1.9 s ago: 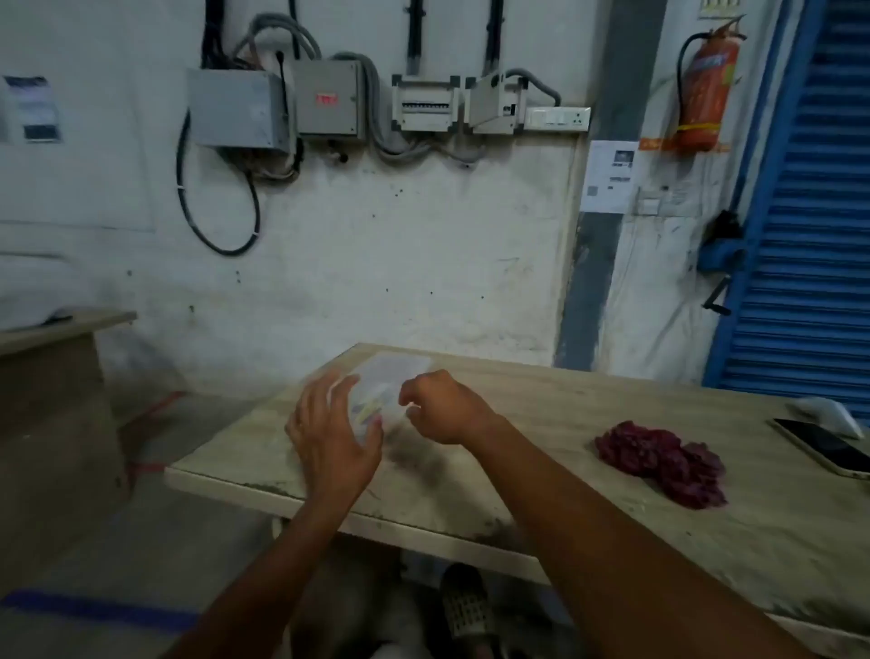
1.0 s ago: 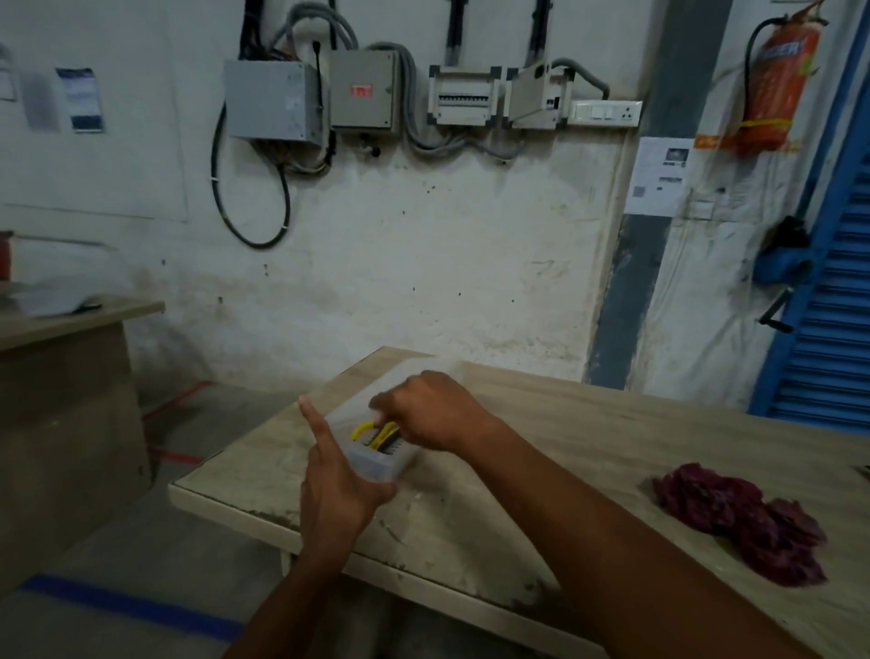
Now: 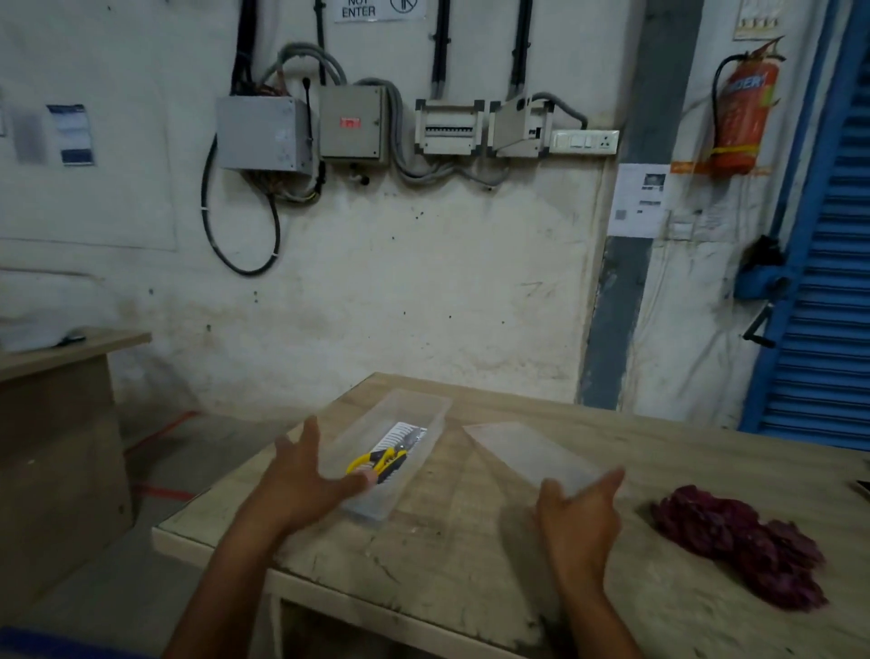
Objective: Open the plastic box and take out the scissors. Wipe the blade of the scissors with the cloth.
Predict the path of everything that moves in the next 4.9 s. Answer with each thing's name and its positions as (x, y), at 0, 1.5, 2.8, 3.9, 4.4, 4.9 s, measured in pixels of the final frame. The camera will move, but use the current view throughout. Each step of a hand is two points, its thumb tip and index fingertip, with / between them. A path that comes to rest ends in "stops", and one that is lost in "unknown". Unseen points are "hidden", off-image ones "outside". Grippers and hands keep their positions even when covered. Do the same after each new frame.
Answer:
clear plastic lid: (533, 457) (469, 467) stops
yellow and grey scissors: (387, 458) (547, 459) (557, 451) (557, 447) (555, 461) (542, 465)
maroon cloth: (738, 541) (738, 541) (738, 539) (634, 479) (684, 447) (617, 486)
left hand: (382, 482)/(311, 411) (558, 405)/(549, 379) (560, 439)/(565, 422) (599, 455)/(580, 438) (564, 446)/(588, 459) (574, 463)/(593, 482)
right hand: (554, 481)/(617, 472) (549, 438)/(547, 434) (730, 505)/(750, 522) (641, 443)/(622, 441) (616, 481)/(596, 467) (610, 545)/(570, 510)

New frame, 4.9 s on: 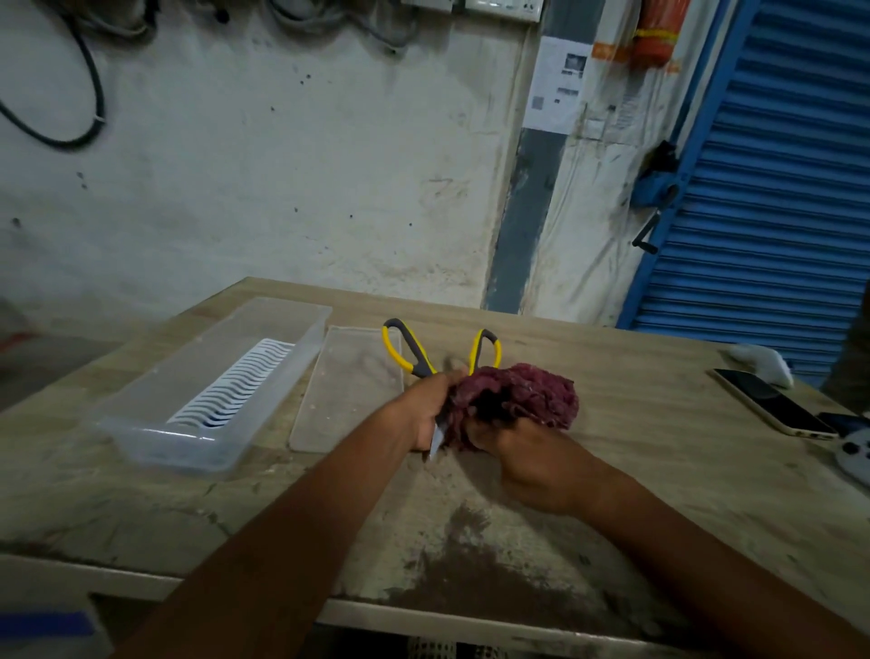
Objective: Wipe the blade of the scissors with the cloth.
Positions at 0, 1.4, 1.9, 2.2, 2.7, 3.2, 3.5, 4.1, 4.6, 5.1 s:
maroon cloth: (517, 399) (490, 381) (510, 405) (525, 420) (513, 418) (519, 424) (487, 404) (492, 413) (530, 428) (500, 403)
left hand: (472, 373)/(491, 392) (481, 366)/(484, 381) (476, 361)/(494, 383) (463, 364)/(485, 372) (460, 364)/(481, 376) (459, 367)/(481, 375) (464, 369)/(479, 387) (459, 365)/(479, 381) (454, 363)/(477, 363) (461, 365)/(486, 376)
right hand: (503, 458)/(465, 424) (442, 430)/(455, 410) (492, 465)/(490, 464) (514, 471)/(510, 461) (512, 484)/(500, 453) (507, 467)/(491, 423) (464, 452)/(449, 398) (428, 444)/(454, 401) (476, 459)/(480, 451) (460, 451)/(468, 440)

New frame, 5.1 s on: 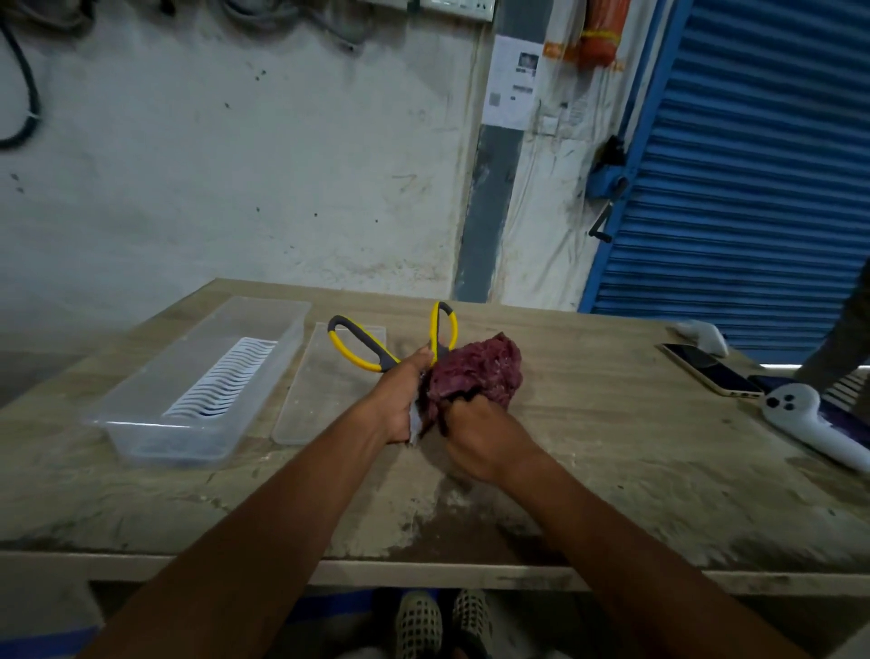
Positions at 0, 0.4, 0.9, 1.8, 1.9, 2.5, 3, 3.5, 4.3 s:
yellow and grey scissors: (412, 367) (422, 366) (472, 344) (449, 389) (434, 391) (449, 386) (449, 388) (446, 387) (441, 390)
maroon cloth: (478, 374) (525, 377) (506, 361) (526, 366) (512, 387) (507, 386) (508, 393) (514, 388) (524, 393)
left hand: (438, 350)/(462, 359) (437, 342)/(454, 338) (454, 391)/(465, 328) (456, 378)/(462, 394) (444, 377)/(460, 392) (458, 369)/(455, 389) (460, 369)/(453, 394) (458, 370)/(448, 390) (455, 372)/(458, 394)
right hand: (444, 425)/(449, 417) (498, 386)/(502, 410) (510, 356)/(498, 352) (490, 392)/(471, 371) (467, 426)/(443, 386) (506, 407)/(489, 395) (484, 406)/(479, 407) (499, 409)/(497, 420) (455, 396)/(479, 405)

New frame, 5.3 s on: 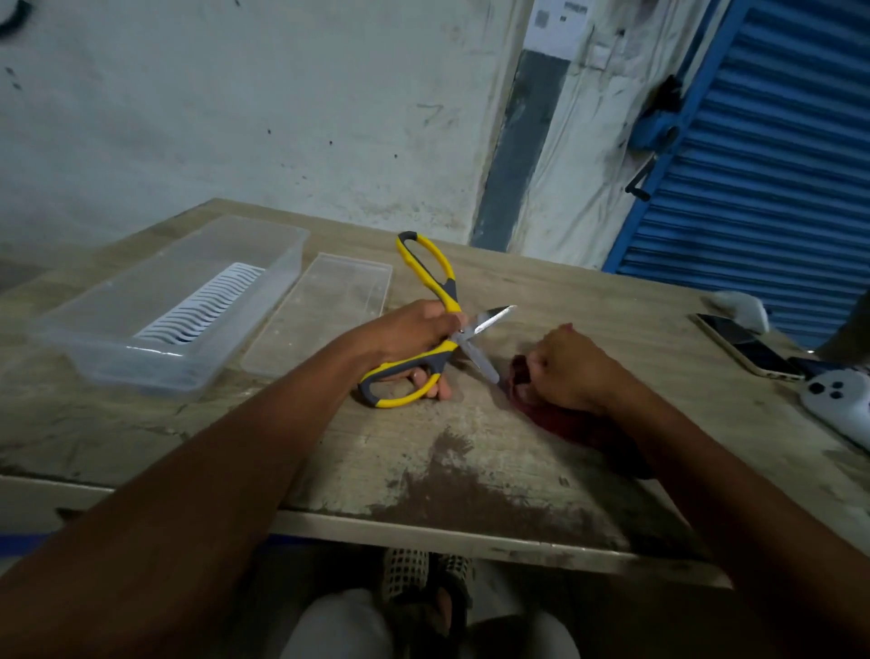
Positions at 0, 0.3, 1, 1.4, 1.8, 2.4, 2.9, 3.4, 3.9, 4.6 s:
maroon cloth: (564, 410) (586, 387) (529, 369) (582, 366) (544, 353) (551, 362) (551, 360) (529, 361) (522, 354) (496, 350)
left hand: (461, 323)/(466, 340) (464, 320)/(464, 339) (470, 316)/(464, 334) (475, 322)/(469, 345) (469, 324)/(462, 347) (466, 322)/(465, 338) (472, 324)/(470, 343) (474, 318)/(461, 338) (474, 307)/(470, 331) (478, 313)/(472, 344)
right hand: (525, 376)/(546, 388) (551, 307)/(575, 320) (508, 355)/(506, 349) (586, 312)/(587, 309) (513, 412)/(509, 400) (498, 409)/(507, 409) (485, 413)/(492, 381) (516, 343)/(530, 396) (520, 350)/(506, 337) (482, 340)/(484, 358)

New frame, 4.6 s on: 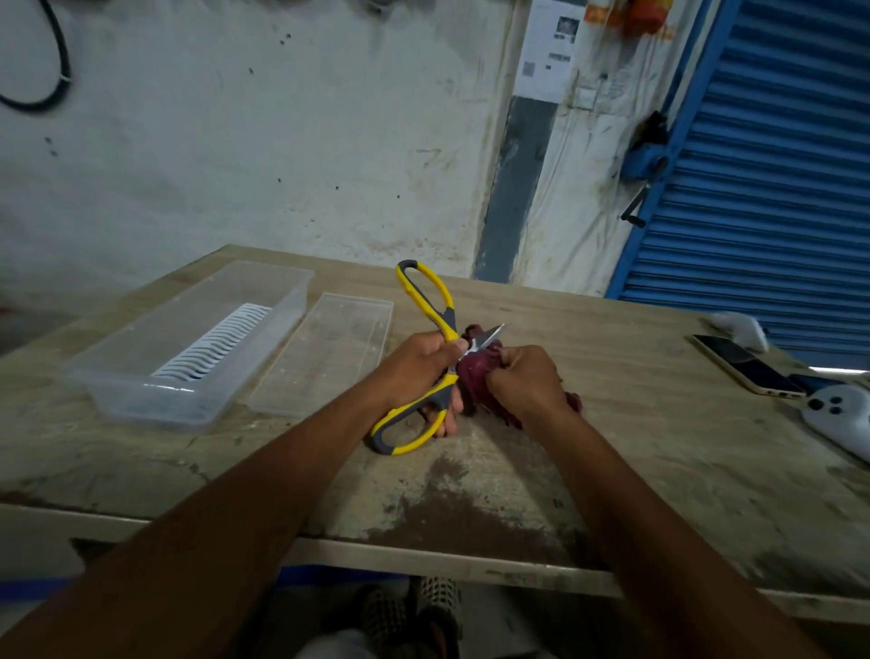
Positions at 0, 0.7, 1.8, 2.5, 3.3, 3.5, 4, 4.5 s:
maroon cloth: (489, 378) (521, 387) (504, 383) (546, 403) (521, 381) (513, 393) (506, 403) (503, 407)
left hand: (469, 343)/(465, 372) (464, 347)/(458, 380) (460, 344)/(458, 377) (456, 315)/(455, 385) (471, 350)/(458, 408) (476, 339)/(460, 413) (474, 343)/(457, 400) (469, 341)/(452, 389)
right hand: (475, 368)/(479, 386) (508, 400)/(524, 408) (491, 382)/(505, 394) (512, 368)/(529, 378) (502, 331)/(508, 334) (475, 364)/(493, 358) (460, 367)/(493, 367) (460, 385)/(493, 357)

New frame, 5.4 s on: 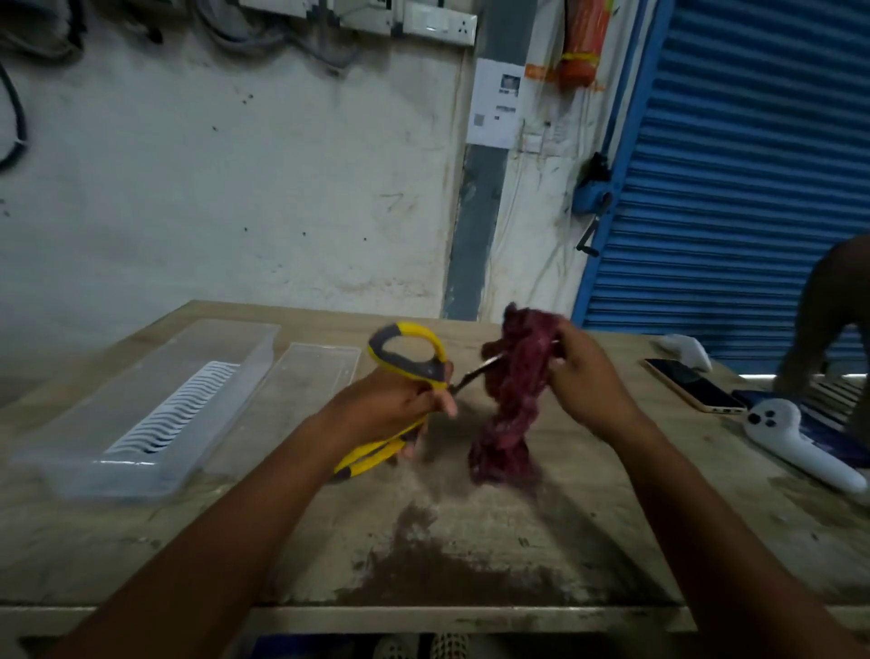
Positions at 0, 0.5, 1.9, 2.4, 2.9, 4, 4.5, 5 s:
yellow and grey scissors: (432, 394) (435, 383) (429, 400) (439, 409) stops
maroon cloth: (517, 387) (469, 460) (477, 407) (490, 431) (504, 434) (492, 434) (505, 418) (503, 429)
left hand: (449, 385)/(451, 404) (418, 356)/(402, 360) (429, 399)/(444, 360) (437, 403)/(450, 359) (433, 406)/(450, 367) (448, 419)/(466, 388) (450, 416)/(466, 394) (451, 415)/(471, 402)
right hand: (524, 347)/(513, 325) (500, 390)/(493, 384) (447, 410)/(470, 410) (481, 449)/(478, 439) (489, 450)/(503, 450) (489, 444)/(494, 458) (483, 459)/(466, 403) (467, 478)/(468, 432)

